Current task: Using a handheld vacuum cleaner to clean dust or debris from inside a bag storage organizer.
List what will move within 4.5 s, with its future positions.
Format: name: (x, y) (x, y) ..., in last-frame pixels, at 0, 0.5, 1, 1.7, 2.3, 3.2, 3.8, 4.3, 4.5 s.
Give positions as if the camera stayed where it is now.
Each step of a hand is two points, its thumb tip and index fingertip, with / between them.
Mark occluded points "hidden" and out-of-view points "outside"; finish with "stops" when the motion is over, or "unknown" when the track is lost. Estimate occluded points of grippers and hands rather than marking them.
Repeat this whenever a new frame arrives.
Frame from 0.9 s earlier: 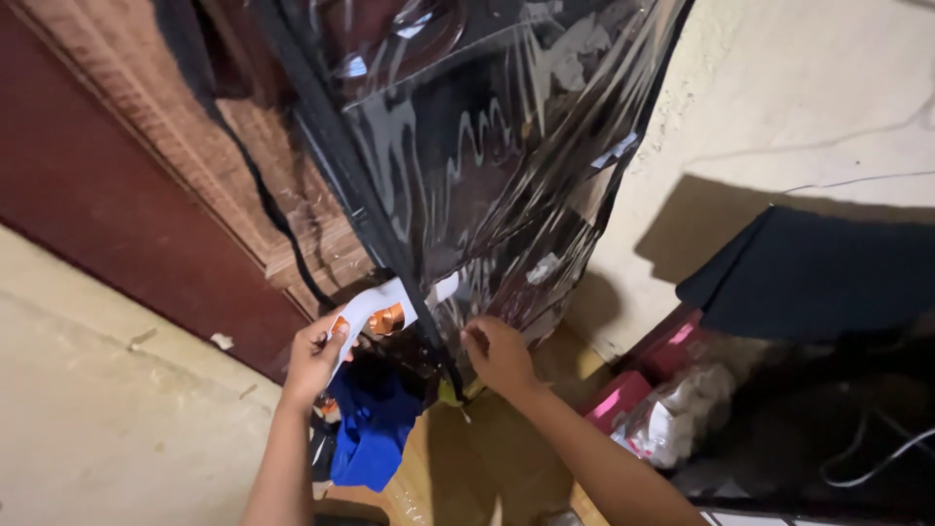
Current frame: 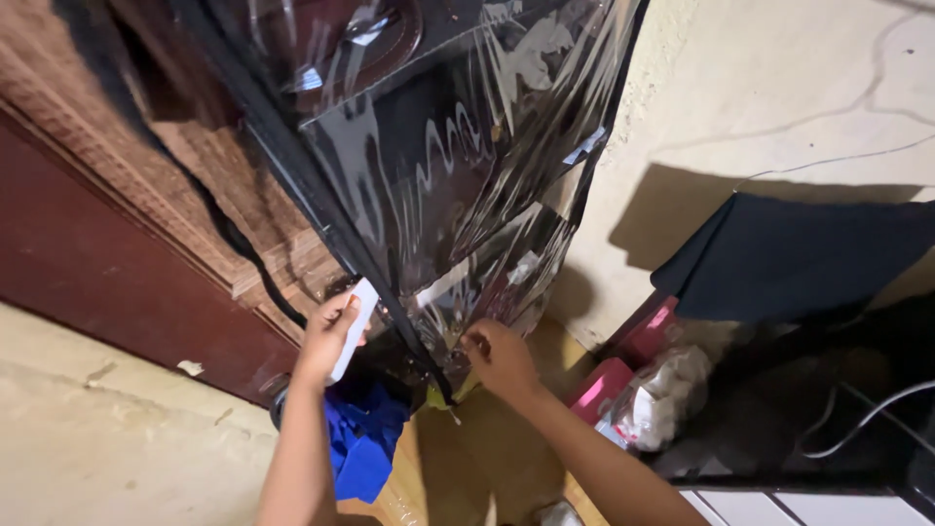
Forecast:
white and copper handheld vacuum: (374, 301) (321, 368) (322, 388) (398, 336) (397, 332) (229, 441) (226, 433) (310, 383) (339, 353)
black-trimmed clear plastic organizer cover: (460, 164) (462, 176) (477, 184) (474, 189) (472, 186) (488, 196) (487, 197) (486, 186) (482, 180)
left hand: (356, 304)/(366, 297) (211, 402)/(235, 394) (215, 421)/(240, 406) (341, 347)/(356, 340) (338, 340)/(353, 339) (77, 496)/(112, 466) (106, 508)/(126, 477) (215, 440)/(229, 414) (252, 402)/(264, 379)
right hand: (464, 341)/(468, 337) (420, 363)/(427, 360) (400, 376)/(406, 372) (449, 362)/(453, 355) (458, 355)/(464, 352) (401, 366)/(415, 341) (408, 339)/(418, 328) (410, 341)/(418, 331) (411, 342)/(421, 342)

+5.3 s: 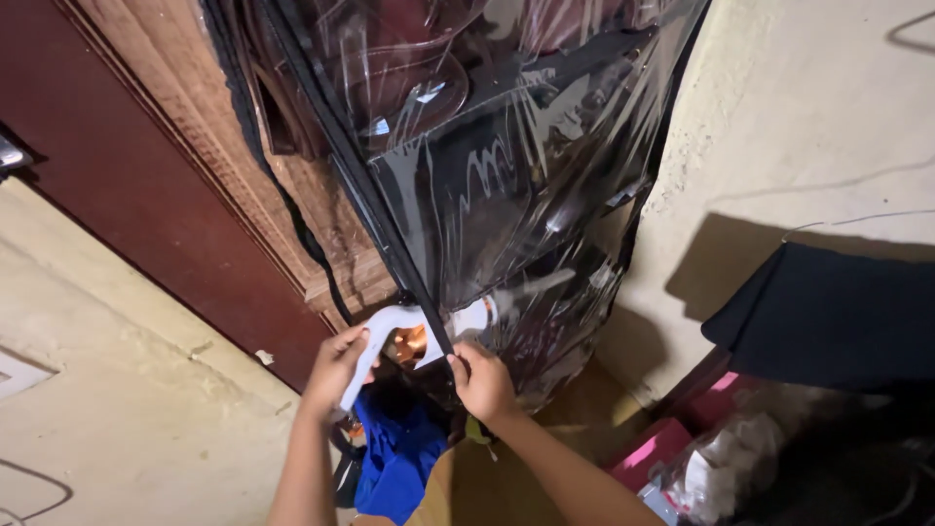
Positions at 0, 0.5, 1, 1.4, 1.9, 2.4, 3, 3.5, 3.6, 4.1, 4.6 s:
white and copper handheld vacuum: (435, 330) (373, 392) (318, 440) (371, 397) (427, 336) (421, 323) (375, 356) (335, 424) (333, 431) (302, 504) outside
black-trimmed clear plastic organizer cover: (508, 187) (518, 197) (515, 206) (506, 198) (497, 196) (491, 196) (502, 204) (522, 206) (521, 201) (526, 214) hidden
left hand: (367, 334)/(379, 327) (273, 416)/(294, 402) (219, 496)/(231, 465) (286, 446)/(294, 418) (362, 354)/(369, 338) (390, 316)/(398, 307) (287, 389)/(299, 368) (224, 480)/(250, 447) (225, 491)/(250, 456) outside outside
right hand: (451, 354)/(454, 351) (450, 356)/(455, 354) (449, 359)/(452, 355) (451, 363)/(455, 362) (455, 366)/(458, 362) (455, 363)/(457, 357) (456, 363)/(458, 359) (455, 364)/(458, 364) (455, 365)/(457, 364) (406, 398)/(413, 385) outside

